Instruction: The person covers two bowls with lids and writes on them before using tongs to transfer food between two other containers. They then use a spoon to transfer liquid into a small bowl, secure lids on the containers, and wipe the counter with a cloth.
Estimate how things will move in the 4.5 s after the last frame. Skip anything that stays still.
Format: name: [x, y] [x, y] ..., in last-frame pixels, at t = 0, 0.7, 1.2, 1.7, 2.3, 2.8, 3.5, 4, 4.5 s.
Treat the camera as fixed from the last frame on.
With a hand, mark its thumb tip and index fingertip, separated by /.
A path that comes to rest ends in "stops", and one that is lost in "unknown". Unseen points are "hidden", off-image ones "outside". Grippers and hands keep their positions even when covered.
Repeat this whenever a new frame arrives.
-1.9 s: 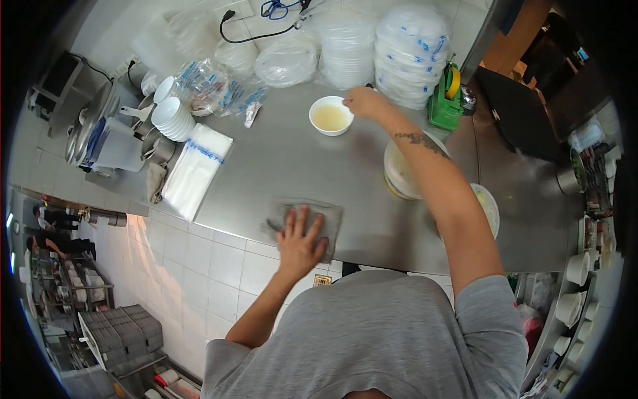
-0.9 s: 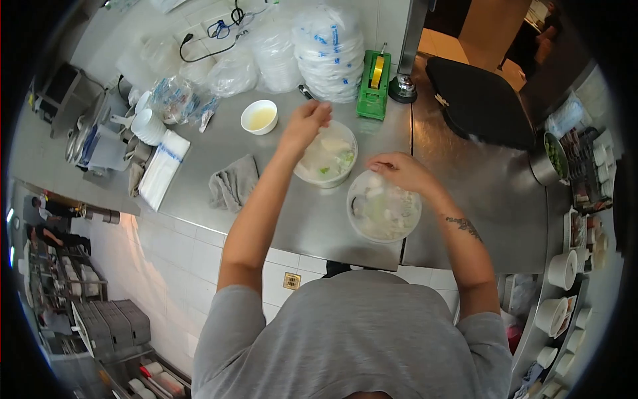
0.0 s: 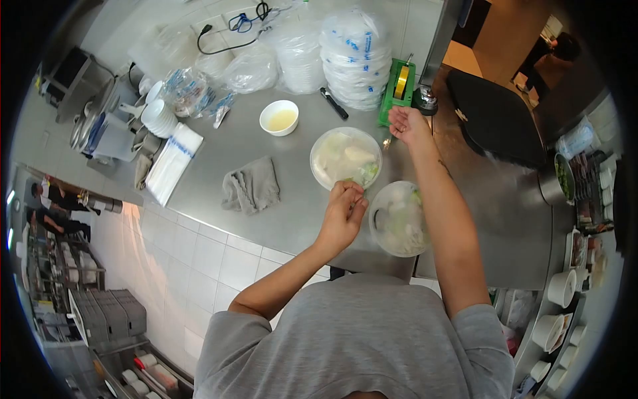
lidded soup container with tofu and greens: [346, 160] [346, 160] [346, 160] [346, 160] [347, 161] [334, 175] [316, 184] stops
left hand: [366, 201]/[363, 204] [373, 203]/[370, 206] [380, 201]/[376, 202] [347, 198]/[343, 203] [326, 191]/[317, 190] [307, 181]/[302, 180] [376, 98]/[372, 113] [393, 129]/[387, 131] [372, 215]/[370, 216]
right hand: [399, 107]/[393, 108] [396, 107]/[388, 105] [395, 106]/[389, 103] [370, 97]/[370, 84] [360, 141]/[359, 132] [351, 146]/[353, 167] [387, 112]/[380, 113] [402, 100]/[393, 106] [394, 107]/[389, 106]

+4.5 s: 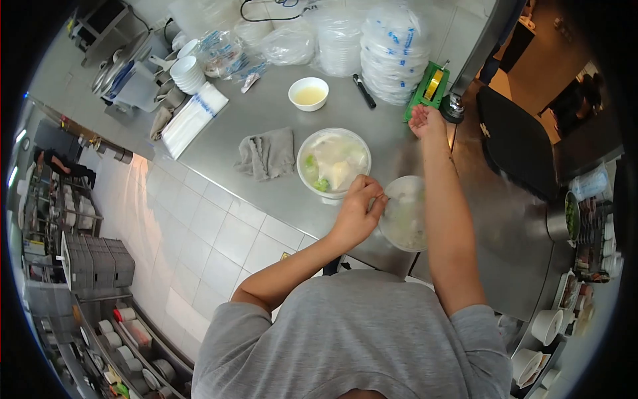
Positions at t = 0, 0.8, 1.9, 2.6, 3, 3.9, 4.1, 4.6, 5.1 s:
lidded soup container with meat and greens: [408, 212] [408, 212] [408, 212] [408, 212] [408, 212] [413, 214] [412, 212] [410, 197] [410, 197]
left hand: [384, 200]/[381, 201] [324, 191]/[311, 193] [415, 90]/[406, 93] [385, 204]/[381, 205] [394, 228]/[387, 233] [406, 251]/[392, 234] [406, 233]/[389, 213] [396, 187]/[386, 184] [428, 93]/[413, 94]
right hand: [422, 107]/[417, 105] [350, 143]/[348, 133] [390, 118]/[378, 131] [423, 107]/[419, 105] [423, 115]/[421, 108] [439, 183]/[417, 189] [444, 194]/[425, 190] [434, 209]/[431, 196] [458, 128]/[441, 131]

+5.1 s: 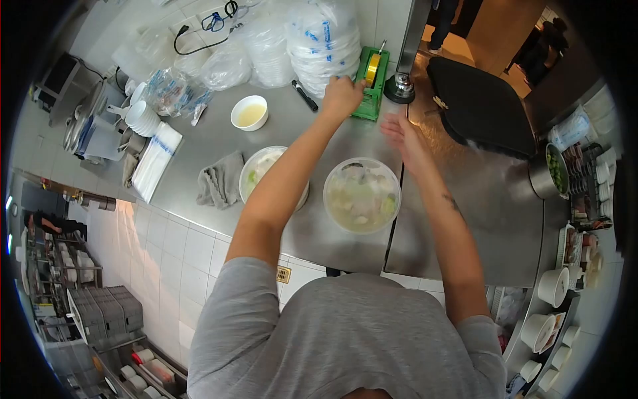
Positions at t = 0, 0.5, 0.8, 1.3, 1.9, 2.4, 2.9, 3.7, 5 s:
small white bowl of broth: [249, 113] [249, 113] [249, 113] [249, 113] [249, 113] [249, 113] [249, 113] [249, 113] [205, 157]
left hand: [362, 82]/[349, 87] [337, 179]/[335, 175] [339, 207]/[337, 211] [349, 207]/[346, 210] [341, 241]/[337, 248] [343, 227]/[337, 221] [346, 222]/[331, 201] [253, 137]/[255, 127] [204, 182]/[206, 176]
right hand: [400, 111]/[385, 117] [370, 92]/[362, 95] [364, 97]/[360, 97] [366, 98]/[362, 97] [372, 119]/[373, 105] [372, 163]/[368, 149] [394, 173]/[373, 176] [361, 166]/[361, 144] [294, 153]/[297, 159]

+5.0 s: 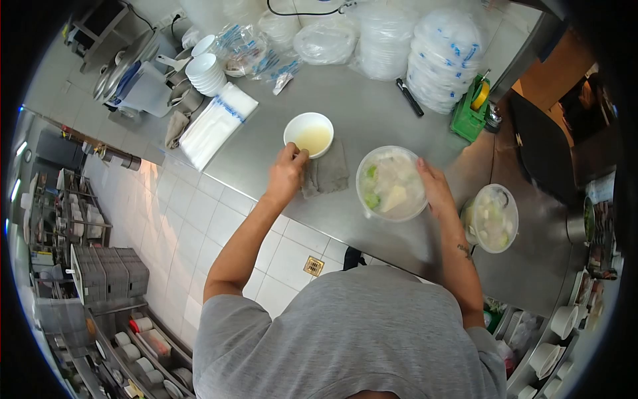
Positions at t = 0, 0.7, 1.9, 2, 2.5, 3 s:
gray cleaning cloth: [325, 170] [325, 170] [325, 170] [325, 170] [325, 170] [334, 148]
small white bowl of broth: [308, 135] [295, 110] stops
lidded soup container with tofu and greens: [393, 184] [404, 205] [403, 203] [404, 196] [411, 168] [410, 168]
left hand: [302, 163]/[307, 156] [317, 154]/[319, 140] [378, 199]/[379, 189] [372, 187]/[379, 183] [386, 134]/[397, 146] [359, 143]/[356, 138]
right hand: [420, 159]/[410, 164] [441, 195]/[431, 197] [446, 196]/[427, 191] [449, 192]/[427, 186] [442, 174]/[438, 169] [460, 31]/[478, 22]

